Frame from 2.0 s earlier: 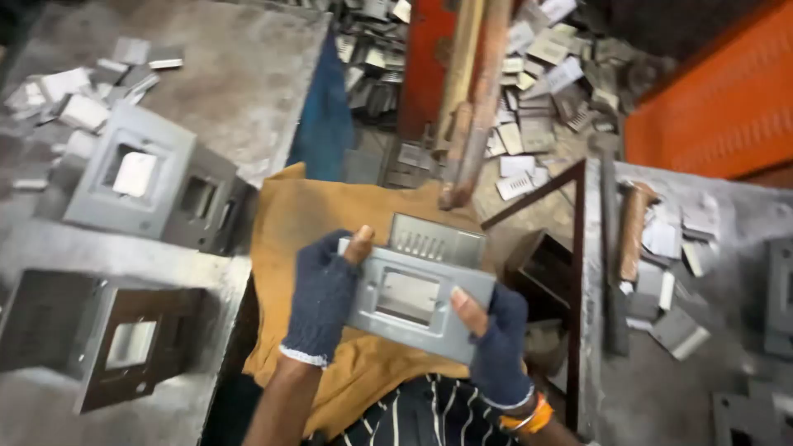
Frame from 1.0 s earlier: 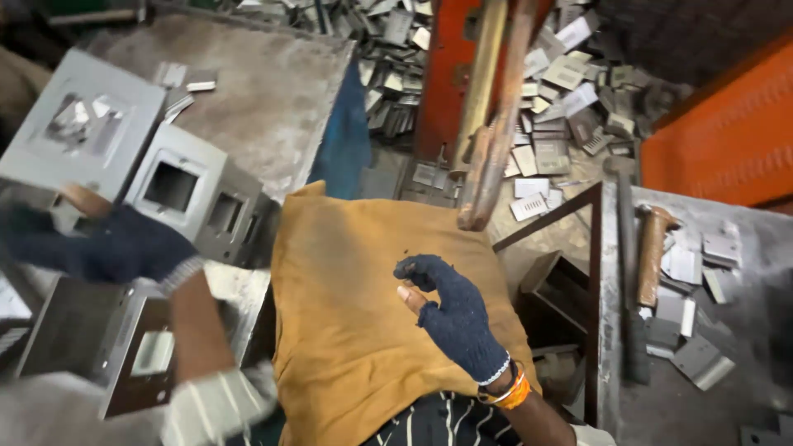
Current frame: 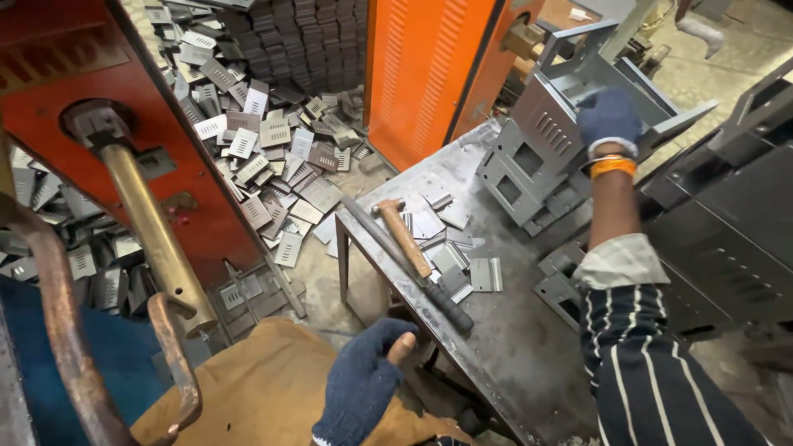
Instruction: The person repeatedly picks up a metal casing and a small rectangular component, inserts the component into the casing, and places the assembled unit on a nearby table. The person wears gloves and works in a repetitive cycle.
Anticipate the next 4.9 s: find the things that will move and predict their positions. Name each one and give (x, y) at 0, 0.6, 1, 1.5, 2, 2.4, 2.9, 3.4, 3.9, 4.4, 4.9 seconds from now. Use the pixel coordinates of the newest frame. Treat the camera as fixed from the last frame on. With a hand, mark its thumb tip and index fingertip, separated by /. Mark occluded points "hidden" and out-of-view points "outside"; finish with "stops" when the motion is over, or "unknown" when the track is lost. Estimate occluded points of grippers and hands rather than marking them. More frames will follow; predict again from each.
grey metal casing with window: (619, 89) (527, 102) (317, 339) (85, 440) (181, 389) (208, 381) (216, 384) (208, 379) (164, 445) (193, 422) (185, 426)
small rectangular metal bracket: hidden hidden hidden hidden hidden (430, 193) (441, 186) (399, 217) (220, 400) (221, 402) (215, 405)
left hand: (408, 337)/(407, 332) (356, 308)/(362, 285) outside/(299, 408) outside/(89, 426) (130, 394)/(76, 402) (200, 412)/(100, 403) (201, 440)/(118, 408) (108, 379)/(100, 384) (103, 369)/(130, 385) (158, 371)/(141, 368) (157, 376)/(130, 373)
right hand: (580, 109)/(585, 107) (605, 64)/(605, 94) (395, 240)/(374, 264) (251, 309)/(248, 330) (335, 277)/(336, 285) (414, 216)/(426, 195) (451, 188)/(450, 187) (405, 232)/(398, 214) (243, 385)/(222, 368) (224, 419)/(219, 412) (211, 432)/(210, 425)

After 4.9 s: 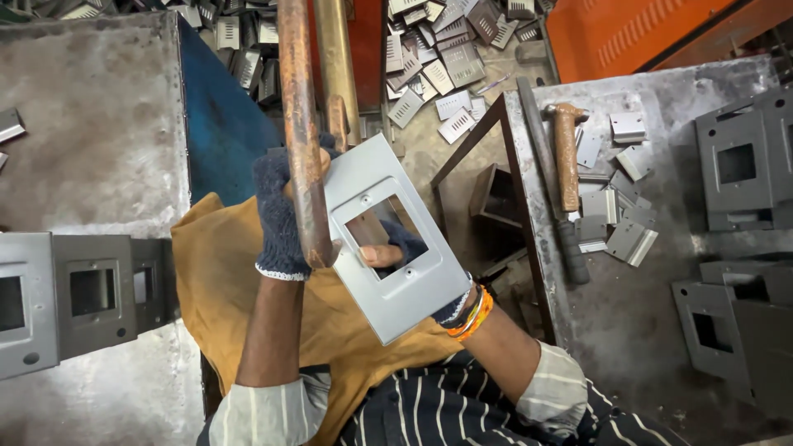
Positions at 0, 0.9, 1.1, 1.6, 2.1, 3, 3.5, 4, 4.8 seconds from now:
grey metal casing with window: (384, 238) (381, 237) (386, 250) (384, 211) (310, 201) (304, 184) (303, 216) (346, 227) (301, 359)
small rectangular metal bracket: (368, 232) (367, 231) (373, 243) (385, 205) (355, 191) (352, 198) (349, 202) (377, 202) (332, 344)
left hand: (325, 178)/(310, 162) (322, 181)/(309, 168) (323, 186)/(327, 175) (276, 177)/(303, 163) (337, 259)/(337, 209) (335, 251)/(327, 217) (341, 269)/(229, 161) (259, 272)/(259, 192) (260, 299)/(263, 302)
right hand: (361, 252)/(354, 245) (359, 255)/(349, 227) (369, 267)/(357, 233) (494, 193)/(446, 198) (380, 185)/(377, 174) (388, 177)/(381, 158) (392, 189)/(387, 175) (429, 198)/(423, 188) (396, 324)/(399, 313)

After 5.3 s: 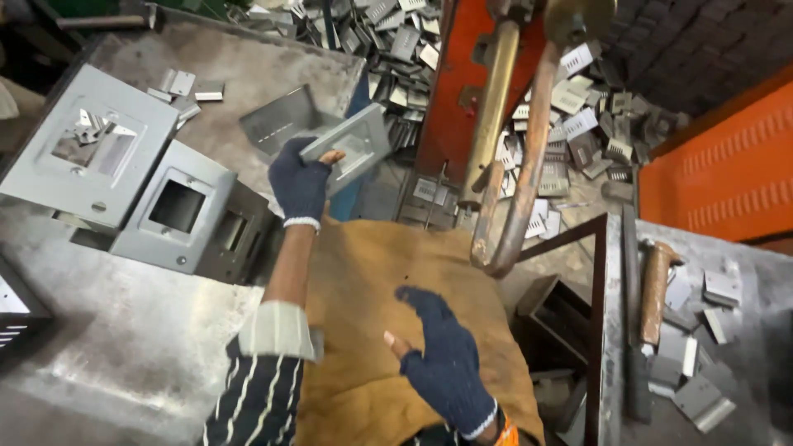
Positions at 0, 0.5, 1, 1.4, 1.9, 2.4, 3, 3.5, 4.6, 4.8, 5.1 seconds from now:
grey metal casing with window: (316, 140) (241, 168) (205, 222) (171, 278) (193, 227) (222, 235) stops
grey metal casing with window: hidden hidden hidden hidden hidden outside outside (700, 352) (516, 252) (536, 236) (529, 257)
left hand: (336, 145)/(319, 143) (288, 180)/(270, 184) (266, 241)/(250, 244) (230, 302)/(216, 304) (280, 232)/(261, 223) (540, 341)/(540, 316) (619, 350)/(616, 332) (548, 272)/(576, 310) (414, 192)/(427, 196) (424, 157)/(454, 177) (482, 192)/(474, 196)
right hand: (391, 335)/(407, 288) (370, 312)/(374, 287) (264, 207)/(276, 183) (242, 268)/(242, 243) (296, 236)/(297, 203) (588, 319)/(585, 313) outside outside (581, 239)/(557, 235) (589, 260)/(599, 241) (581, 313)/(578, 304)

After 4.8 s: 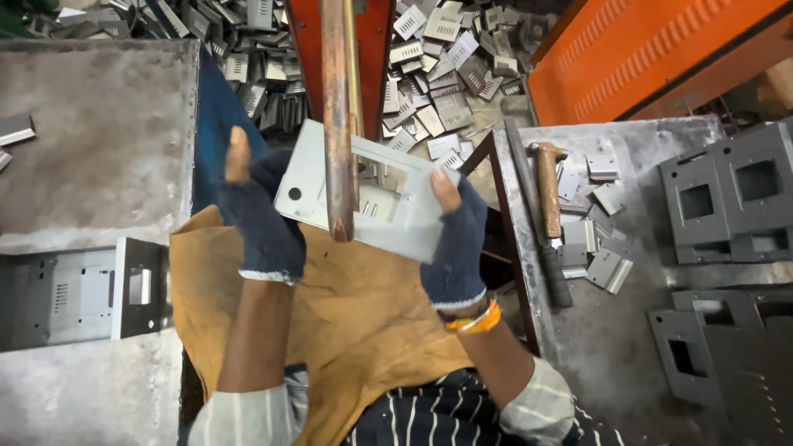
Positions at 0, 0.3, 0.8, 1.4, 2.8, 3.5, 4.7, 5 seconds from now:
grey metal casing with window: (368, 195) (385, 215) (361, 220) (349, 226) (385, 239) (389, 239) (388, 245) (391, 252)
small rectangular metal bracket: hidden hidden hidden (626, 223) (376, 232) (373, 233) (372, 239) (375, 247)
left hand: (237, 143)/(286, 155) (323, 162)/(325, 166) (302, 182)/(276, 168) (316, 248)/(287, 175) (343, 170)/(347, 167) (342, 184)/(334, 165) (337, 177)/(331, 184) (338, 187)/(335, 188)
right hand: (425, 203)/(435, 179) (458, 251)/(458, 242) (576, 231)/(598, 220) (647, 225)/(642, 229) (368, 247)/(356, 243) (366, 247)/(352, 233) (362, 260)/(354, 232) (368, 261)/(366, 249)

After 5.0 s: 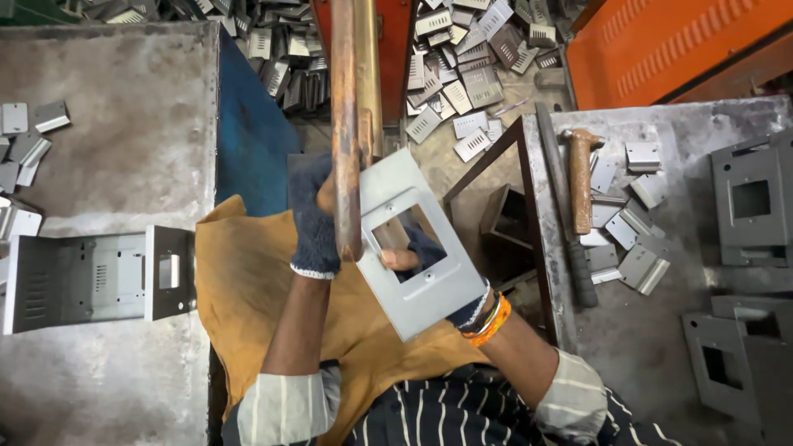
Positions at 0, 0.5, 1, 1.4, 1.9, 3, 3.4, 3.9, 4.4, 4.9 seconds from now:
grey metal casing with window: (408, 244) (408, 238) (410, 229) (411, 231) (412, 230) (412, 228) (415, 243) (409, 227) (382, 215) (362, 204)
small rectangular metal bracket: (392, 237) (391, 231) (391, 223) (390, 225) (391, 221) (394, 222) (399, 236) (403, 225) (392, 211) (391, 209)
left hand: (354, 174)/(351, 175) (351, 165)/(356, 156) (350, 171)/(344, 159) (352, 174)/(351, 158) (366, 172)/(365, 159) (343, 143)/(354, 159) (358, 163)/(348, 178) (320, 161)/(345, 161) (387, 271)/(326, 174) (359, 263)/(358, 228)
right hand: (383, 252)/(383, 238) (380, 247)/(373, 236) (435, 274)/(424, 262) (450, 292)/(437, 278) (447, 290)/(433, 275) (392, 253)/(373, 231) (395, 252)/(375, 228) (464, 216)/(430, 218) (439, 193)/(424, 194) (418, 184)/(392, 186)

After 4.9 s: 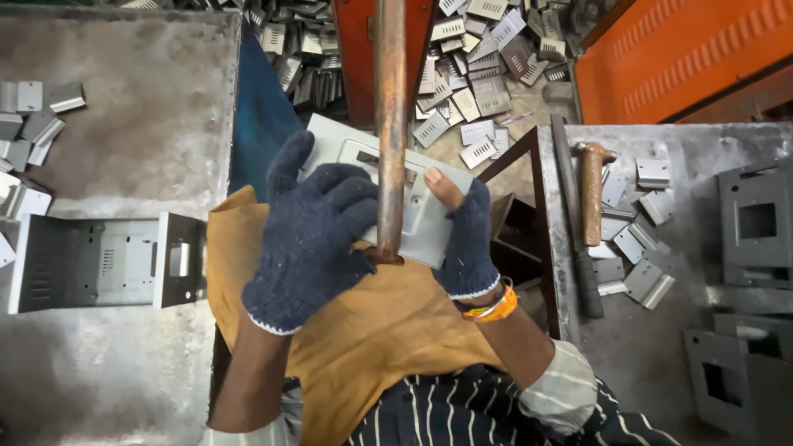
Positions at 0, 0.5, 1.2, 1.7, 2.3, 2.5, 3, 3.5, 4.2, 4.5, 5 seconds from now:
grey metal casing with window: (384, 192) (389, 199) (418, 210) (378, 347) (1, 283) (18, 291) (163, 249) stops
grey metal casing with window: hidden hidden hidden hidden hidden hidden outside outside (737, 259) (585, 272) (411, 197)
small rectangular metal bracket: (408, 200) (408, 198) (422, 211) (387, 306) hidden hidden hidden hidden hidden hidden hidden
left hand: (372, 253)/(375, 218) (364, 234)/(324, 138) (300, 209)/(322, 219) (337, 254)/(343, 270) (113, 270)/(92, 274) (111, 289)/(86, 296) (442, 258)/(448, 258) (576, 263)/(559, 278) (556, 256)/(560, 237) (486, 290)/(480, 234) (329, 171)/(340, 174)
right hand: (435, 178)/(407, 179) (455, 175)/(436, 173) (472, 194)/(459, 193) (445, 286)/(431, 280) (350, 311)/(354, 296) (357, 300)/(360, 293) (497, 227)/(491, 245) outside unknown

